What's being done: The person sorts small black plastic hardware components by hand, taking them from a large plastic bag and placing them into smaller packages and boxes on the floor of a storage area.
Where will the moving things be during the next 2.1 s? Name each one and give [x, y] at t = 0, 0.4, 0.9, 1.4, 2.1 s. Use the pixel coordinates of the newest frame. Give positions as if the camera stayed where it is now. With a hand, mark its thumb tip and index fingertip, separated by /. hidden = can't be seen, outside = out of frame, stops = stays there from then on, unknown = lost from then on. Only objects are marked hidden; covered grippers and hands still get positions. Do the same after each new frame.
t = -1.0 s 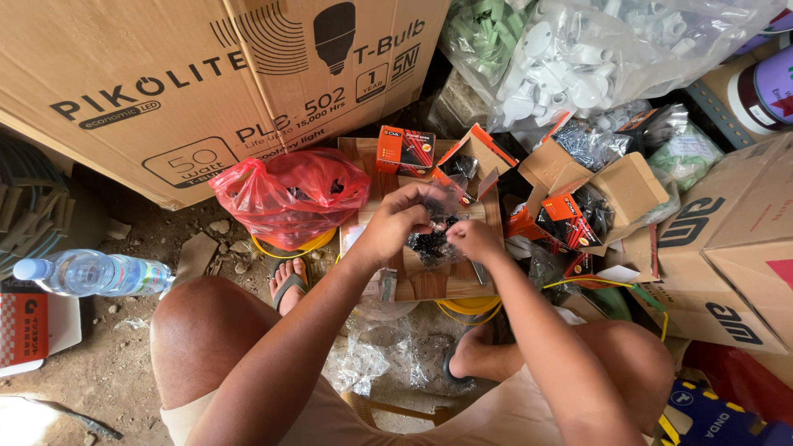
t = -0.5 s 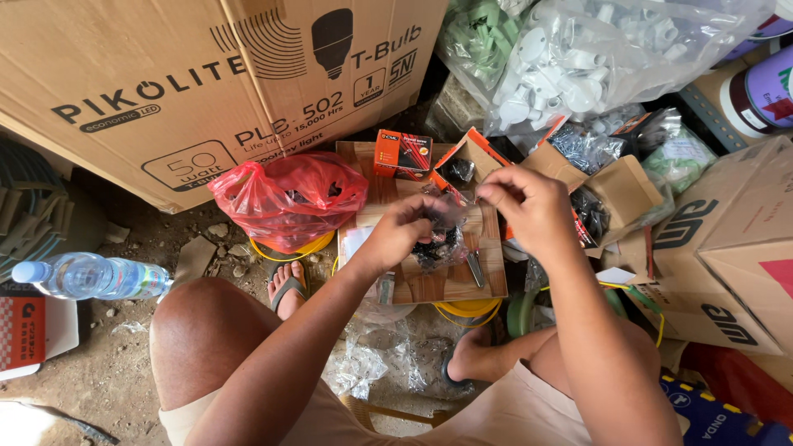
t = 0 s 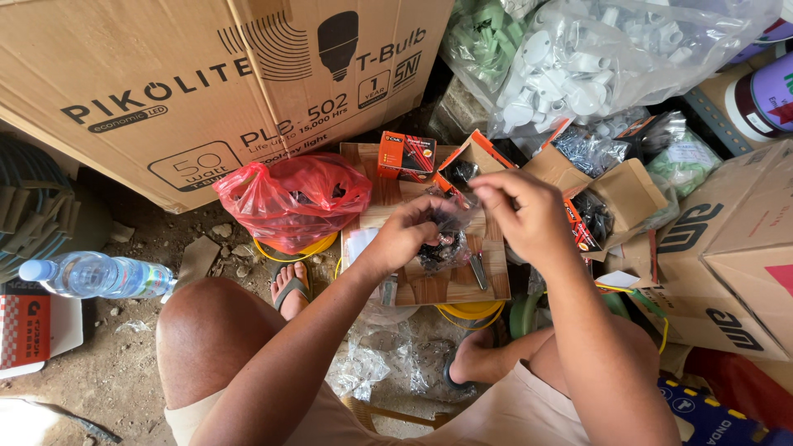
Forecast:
left hand: [436, 231]/[455, 211] [426, 222]/[445, 196] stops
right hand: [480, 185]/[471, 182] [451, 217]/[456, 217] [418, 256]/[421, 249] [427, 244]/[432, 244] [485, 201]/[483, 192]

